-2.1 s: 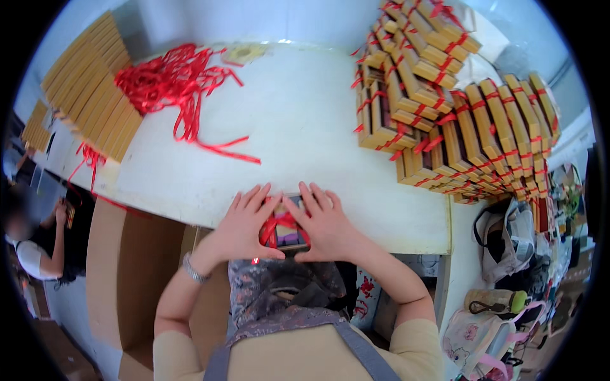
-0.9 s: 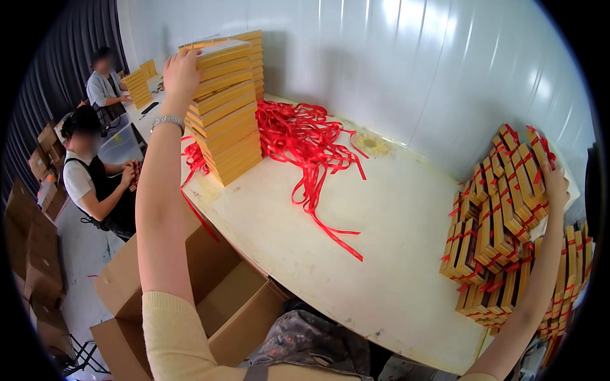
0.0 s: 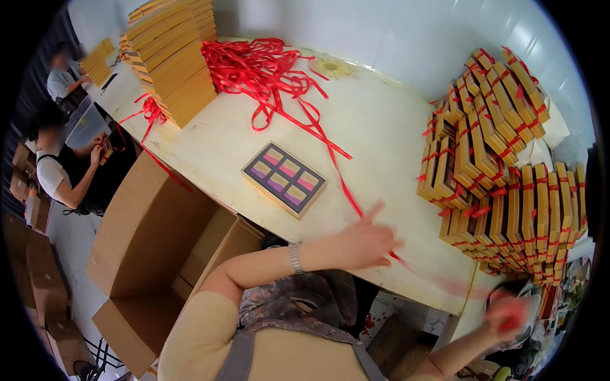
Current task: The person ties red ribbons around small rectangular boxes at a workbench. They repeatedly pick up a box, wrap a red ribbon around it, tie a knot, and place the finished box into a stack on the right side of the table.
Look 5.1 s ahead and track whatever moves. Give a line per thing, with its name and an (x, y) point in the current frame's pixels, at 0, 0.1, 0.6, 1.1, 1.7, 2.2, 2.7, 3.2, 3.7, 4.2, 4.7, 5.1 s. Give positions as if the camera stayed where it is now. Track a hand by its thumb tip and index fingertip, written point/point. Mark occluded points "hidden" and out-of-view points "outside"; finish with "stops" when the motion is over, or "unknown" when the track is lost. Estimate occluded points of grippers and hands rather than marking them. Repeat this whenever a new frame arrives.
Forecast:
gold gift box with window lid: (284, 179) (284, 179) (284, 179) (284, 179) (283, 316) (302, 332) (314, 330) (303, 369) (305, 362) (302, 367) stops
red ribbon: (367, 219) (366, 258) (278, 224) (274, 172) (327, 328) (319, 351) (308, 341) (304, 350) (311, 340) (313, 344) (314, 344) (303, 345)
left hand: (382, 266)/(396, 247) (387, 307)/(392, 299) (266, 225)/(276, 228) (260, 182)/(257, 197) (263, 332)/(269, 316) (269, 335)/(278, 323) (279, 333)/(292, 321) (296, 349)/(298, 344) (311, 343)/(303, 328) (303, 354)/(306, 351) (306, 352)/(315, 348) (298, 353)/(297, 350)

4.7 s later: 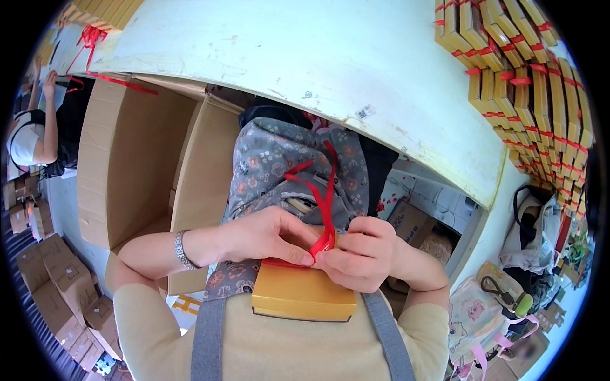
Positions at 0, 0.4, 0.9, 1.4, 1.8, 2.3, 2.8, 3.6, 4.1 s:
gold gift box with window lid: (305, 286) (303, 284) (318, 270) (250, 78) (305, 58) (300, 60) (288, 56) (290, 59) (301, 67)
red ribbon: (321, 248) (305, 250) (315, 245) (220, 73) (288, 52) (285, 43) (270, 48) (275, 50) (282, 61)
left hand: (311, 261)/(323, 253) (299, 265)/(298, 259) (293, 298)/(298, 276) (173, 68)/(191, 68) (258, 43)/(258, 38) (277, 32)/(281, 54) (268, 56)/(279, 45) (249, 54)/(264, 51) (265, 75)/(276, 74)
right hand: (327, 257)/(323, 262) (321, 250)/(316, 242) (315, 238)/(310, 233) (355, 103)/(350, 116) (346, 35)/(357, 48) (282, 17)/(278, 21) (285, 20)/(281, 37) (303, 11)/(300, 27) (303, 60)/(291, 54)

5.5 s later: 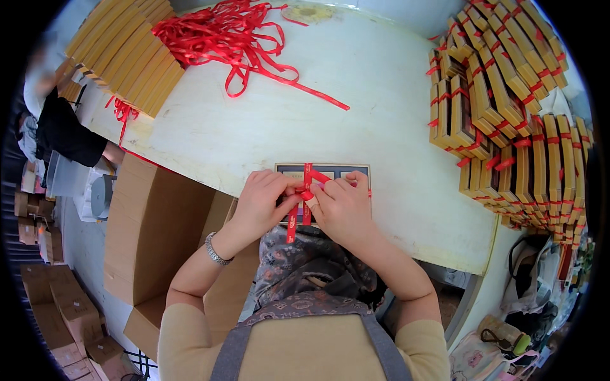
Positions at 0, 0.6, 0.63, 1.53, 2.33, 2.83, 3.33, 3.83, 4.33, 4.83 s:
red ribbon: (306, 194) (318, 190) (321, 189) (314, 193) (315, 192) (317, 189) (316, 190) (316, 188) (318, 190) (314, 185)
left hand: (295, 200)/(298, 189) (308, 209)/(315, 206) (309, 208)/(316, 204) (311, 188)/(318, 180) (309, 191)/(301, 180) (313, 182)/(314, 169) (308, 182)/(310, 176) (304, 176)/(304, 172) (295, 179)/(293, 179) (253, 171)/(245, 153)
right hand: (310, 199)/(317, 189) (322, 131)/(317, 135) (320, 130)/(315, 133) (316, 259)/(327, 244) (322, 190)/(322, 183) (325, 183)/(327, 180) (321, 182)/(322, 180) (329, 179)/(333, 178) (338, 180)/(344, 184) (350, 219)/(350, 167)

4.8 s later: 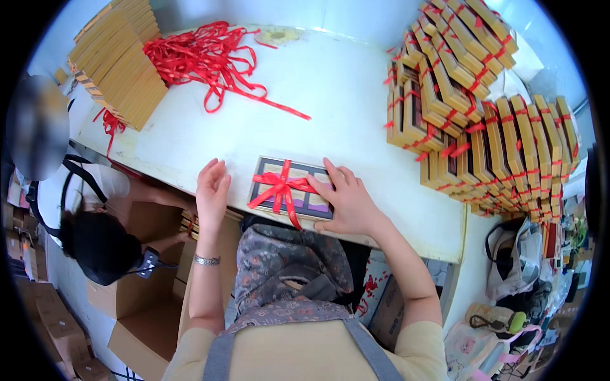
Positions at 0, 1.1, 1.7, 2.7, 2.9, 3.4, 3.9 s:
gold gift box with window lid: (294, 189) (378, 81) stops
red ribbon: (282, 185) (378, 70) stops
stack of gold boxes: (119, 74) (119, 73) (162, 119) stops
red ribbon: hidden hidden (248, 108) (385, 233) (377, 239) (287, 169) (262, 191)
left hand: (230, 177)/(223, 161) (105, 114)/(116, 106) (97, 100)/(94, 98) (384, 305)/(400, 274) (323, 298)/(334, 292) (244, 231)/(258, 229) (232, 217)/(232, 200)
right hand: (318, 219)/(315, 170) (161, 110)/(166, 80) (254, 123)/(254, 123) (497, 277)/(494, 268) (539, 147)/(540, 123) (347, 74)/(354, 67) (283, 184)/(275, 176)

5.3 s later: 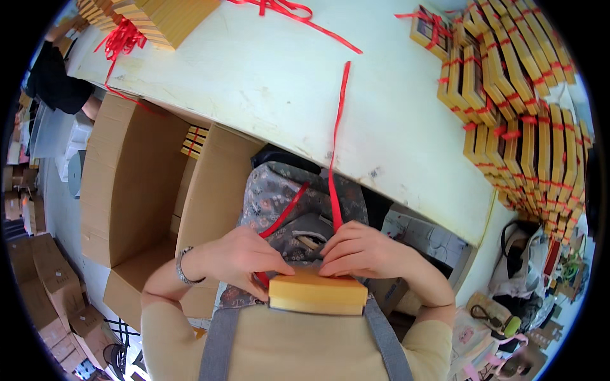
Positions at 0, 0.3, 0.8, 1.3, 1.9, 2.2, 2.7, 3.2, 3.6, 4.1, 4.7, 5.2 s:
gold gift box with window lid: (316, 291) (311, 311) (320, 308) (319, 313) (328, 318) (323, 316) (326, 300) (293, 202) (333, 121) (336, 130) (332, 127) (330, 129)
red ribbon: (335, 214) (335, 257) (324, 283) (315, 274) (326, 277) (325, 283) (330, 260) (287, 202) (320, 117) (321, 117) (322, 98) (312, 121)
left hand: (271, 297)/(287, 274) (280, 289)/(289, 289) (308, 274)/(308, 277) (327, 280)/(323, 258) (326, 292)/(323, 285) (320, 296)/(315, 289) (331, 277)/(325, 270) (238, 185)/(240, 179) (280, 103)/(279, 101) (325, 114)/(320, 114) (311, 80)/(330, 88) (304, 112)/(316, 98)
right hand: (337, 275)/(326, 270) (329, 296)/(322, 292) (333, 289)/(326, 284) (332, 288)/(318, 278) (348, 286)/(341, 279) (348, 270)/(341, 264) (332, 275)/(324, 273) (352, 212)/(344, 214) (388, 121)/(394, 132) (273, 93)/(266, 92) (355, 105)/(341, 90) (322, 109)/(311, 104)

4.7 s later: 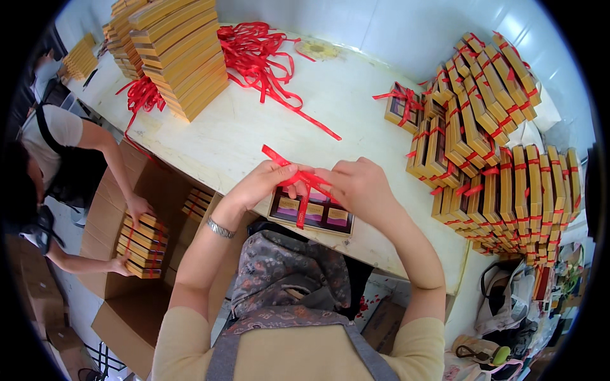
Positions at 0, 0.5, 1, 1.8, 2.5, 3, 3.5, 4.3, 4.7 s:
gold gift box with window lid: (313, 205) (312, 206) (308, 201) (309, 203) (313, 205) (317, 212) (325, 211) stops
red ribbon: (305, 183) (298, 200) (298, 198) (298, 201) (300, 203) (308, 205) (316, 203) stops
left hand: (297, 168)/(312, 173) (291, 193)/(300, 183) (273, 194)/(284, 196) (278, 211)/(275, 196) (293, 203)/(297, 198) (299, 211)/(306, 208) (310, 205)/(314, 194) (310, 200)/(313, 193) (314, 203)/(313, 196)
right hand: (330, 188)/(319, 177) (306, 190)/(298, 185) (320, 175)/(312, 178) (309, 209)/(312, 209) (305, 208)/(309, 207) (315, 170)/(309, 173) (329, 177)/(322, 167) (315, 213)/(321, 214) (320, 205)/(320, 197)

